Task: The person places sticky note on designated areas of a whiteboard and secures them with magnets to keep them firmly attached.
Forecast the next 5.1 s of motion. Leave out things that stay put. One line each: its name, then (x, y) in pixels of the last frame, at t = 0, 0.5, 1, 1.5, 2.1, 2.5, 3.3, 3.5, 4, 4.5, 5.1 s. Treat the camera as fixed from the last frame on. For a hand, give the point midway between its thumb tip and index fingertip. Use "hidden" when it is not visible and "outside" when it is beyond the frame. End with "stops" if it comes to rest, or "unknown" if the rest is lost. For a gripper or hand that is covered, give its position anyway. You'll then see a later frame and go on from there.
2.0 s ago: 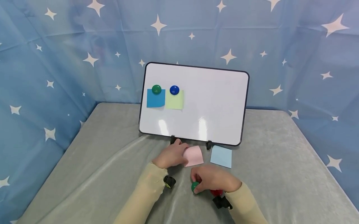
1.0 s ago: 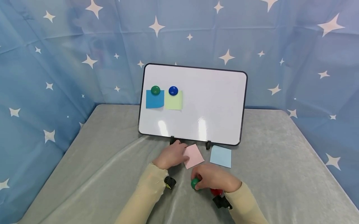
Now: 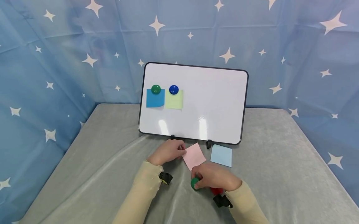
pink sticky note: (194, 156) (194, 156) (195, 151) (195, 140) (186, 129) (182, 124) (183, 120) (186, 115) (192, 106) (193, 100) (193, 99)
green round magnet: (195, 184) (195, 183) (194, 183) (193, 177) (193, 168) (194, 161) (196, 157) (199, 156) (203, 150) (210, 144) (222, 128)
left hand: (189, 153) (189, 151) (188, 146) (188, 141) (179, 131) (175, 127) (176, 124) (178, 119) (185, 110) (187, 105) (188, 105)
right hand: (199, 186) (200, 185) (199, 185) (198, 179) (197, 171) (198, 164) (200, 159) (202, 158) (207, 152) (214, 146) (226, 128)

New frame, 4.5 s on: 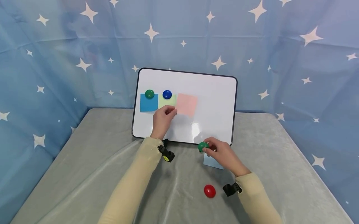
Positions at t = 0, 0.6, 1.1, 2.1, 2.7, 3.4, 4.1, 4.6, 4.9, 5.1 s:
green round magnet: (203, 147) (214, 131) (214, 125) (199, 99) (190, 94) stops
right hand: (207, 148) (218, 131) (218, 125) (204, 99) (195, 94) (191, 94) (192, 94) (197, 94) (200, 97) (202, 98)

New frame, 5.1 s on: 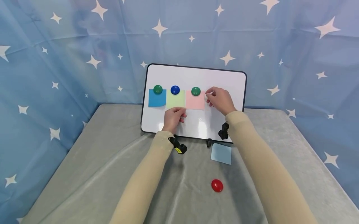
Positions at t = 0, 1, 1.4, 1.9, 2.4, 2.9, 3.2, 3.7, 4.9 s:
left hand: (189, 109) (207, 125) (214, 135) (218, 143) (217, 148) (219, 150) (219, 149) (220, 149) (222, 150)
right hand: (210, 94) (210, 117) (214, 125) (217, 133) (220, 147) (221, 158) (223, 164) (219, 170) (219, 186)

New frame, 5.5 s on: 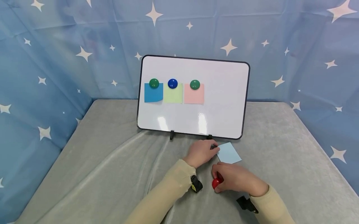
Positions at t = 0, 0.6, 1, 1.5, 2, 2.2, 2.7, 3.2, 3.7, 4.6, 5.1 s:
light blue sticky note: (228, 154) (229, 155) (229, 155) (229, 148) (223, 132) (221, 127) (217, 107) (219, 97) (217, 95) stops
red round magnet: (218, 184) (218, 184) (217, 184) (217, 183) (215, 181) (214, 178) (217, 170) (219, 154) (223, 151) (222, 144) (226, 122)
left hand: (223, 148) (221, 153) (221, 151) (220, 146) (217, 135) (215, 131) (212, 113) (213, 103) stops
right hand: (221, 186) (221, 185) (219, 185) (220, 184) (220, 182) (219, 179) (221, 172) (224, 156) (228, 154) (228, 146) (233, 122)

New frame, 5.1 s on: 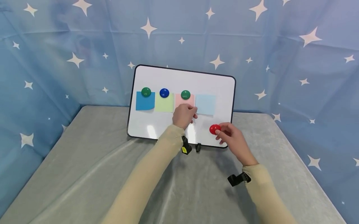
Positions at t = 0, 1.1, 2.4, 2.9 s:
red round magnet: (215, 129) (209, 99) (204, 96) (205, 97)
right hand: (221, 129) (215, 99) (210, 96) (213, 95)

